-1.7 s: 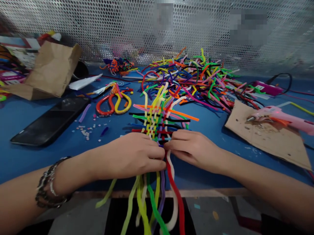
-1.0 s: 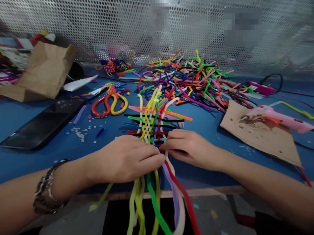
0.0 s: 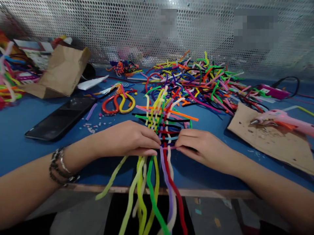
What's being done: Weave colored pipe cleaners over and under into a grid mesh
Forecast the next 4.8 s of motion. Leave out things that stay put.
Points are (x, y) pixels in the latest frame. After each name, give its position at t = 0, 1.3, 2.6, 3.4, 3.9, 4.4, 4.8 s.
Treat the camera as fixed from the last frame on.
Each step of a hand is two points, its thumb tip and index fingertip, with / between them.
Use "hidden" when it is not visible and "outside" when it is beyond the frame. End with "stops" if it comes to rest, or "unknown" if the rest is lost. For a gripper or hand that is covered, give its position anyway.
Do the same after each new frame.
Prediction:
left hand: (156, 153)/(160, 152) (153, 150)/(153, 151) (155, 153)/(154, 153) (152, 152)/(159, 155) (146, 151)/(156, 160) (142, 165)/(157, 161) (143, 169)/(159, 159)
right hand: (177, 147)/(177, 153) (165, 154)/(161, 157) (164, 147)/(163, 149) (166, 145)/(165, 149) (165, 147)/(163, 150) stops

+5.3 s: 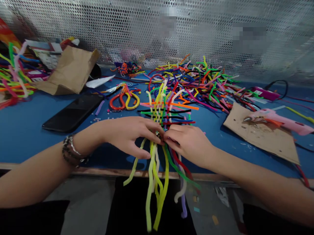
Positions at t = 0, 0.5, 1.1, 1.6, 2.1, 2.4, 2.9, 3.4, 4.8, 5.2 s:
left hand: (149, 156)/(163, 147) (157, 142)/(160, 144) (161, 149)/(164, 153) (162, 142)/(150, 142) (166, 148)/(159, 146) (162, 149)/(164, 147) (160, 151)/(158, 152) (154, 165)/(152, 161) (163, 140)/(159, 139) (158, 139)/(155, 142)
right hand: (166, 138)/(167, 142) (174, 128)/(172, 132) (171, 139)/(166, 141) (173, 138)/(165, 143) (170, 141)/(167, 142) (171, 140)/(167, 141) (171, 140)/(169, 142) (171, 140)/(170, 142) (172, 142)/(164, 150) (170, 142)/(170, 149)

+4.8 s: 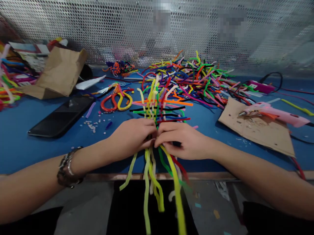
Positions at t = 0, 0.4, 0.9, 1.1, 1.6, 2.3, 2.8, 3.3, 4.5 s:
left hand: (156, 140)/(153, 140) (150, 139)/(148, 143) (149, 140)/(152, 143) (147, 140)/(154, 146) (152, 143)/(152, 144) (152, 139)/(151, 142) (152, 139)/(151, 143) (147, 144)/(153, 148) (150, 141)/(148, 144)
right hand: (164, 142)/(157, 150) (163, 142)/(163, 149) (159, 139)/(157, 142) (161, 139)/(158, 142) (164, 136)/(160, 138) (161, 142)/(157, 141) (160, 142)/(158, 144) (161, 136)/(157, 137) (161, 144)/(151, 149)

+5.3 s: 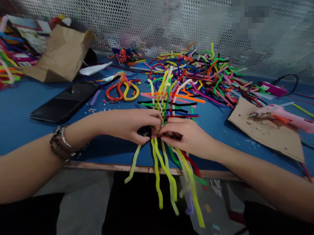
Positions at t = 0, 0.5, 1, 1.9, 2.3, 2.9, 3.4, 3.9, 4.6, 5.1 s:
left hand: (150, 137)/(155, 140) (151, 137)/(154, 141) (156, 140)/(159, 140) (148, 131)/(150, 131) (151, 125)/(155, 128) (147, 134)/(152, 134) (147, 135)/(152, 138) (157, 135)/(154, 136) (149, 134)/(147, 138) (152, 136)/(146, 137)

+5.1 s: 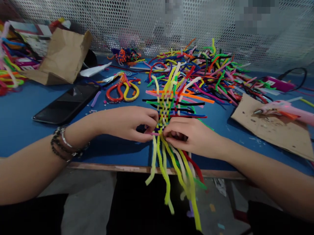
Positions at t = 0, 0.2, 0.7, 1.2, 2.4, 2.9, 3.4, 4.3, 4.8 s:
woven multicolored pipe cleaner mesh: (167, 116) (168, 115) (168, 116) (168, 115) (167, 115) (167, 113) (170, 115) (166, 90) (159, 70)
left hand: (153, 136)/(146, 137) (155, 135)/(153, 134) (155, 134)/(159, 136) (155, 134)/(156, 135) (154, 134)/(157, 130) (154, 130)/(157, 127) (159, 121)/(152, 117) (155, 97)/(154, 100) (145, 79)/(145, 79)
right hand: (167, 138)/(165, 139) (168, 139)/(160, 140) (169, 144)/(160, 148) (171, 155)/(156, 156) (176, 145)/(173, 155) (171, 141)/(160, 136) (170, 145)/(164, 143) (194, 116)/(189, 125) (196, 87)/(186, 95)

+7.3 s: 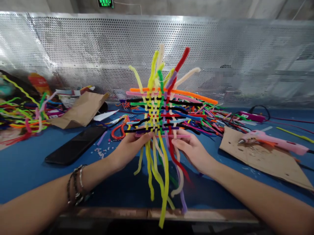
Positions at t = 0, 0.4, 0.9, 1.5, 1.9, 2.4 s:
woven multicolored pipe cleaner mesh: (159, 116) (159, 117) (161, 118) (164, 116) (166, 114) (166, 114)
left hand: (157, 134)/(157, 137) (157, 138)/(154, 144) (153, 136)/(154, 132) (154, 144)/(151, 130) (147, 135)/(149, 130) (144, 126)/(151, 134)
right hand: (169, 139)/(173, 143) (173, 132)/(179, 146) (178, 126)/(180, 137) (179, 125)/(182, 137) (181, 124)/(181, 135) (183, 124)/(183, 137)

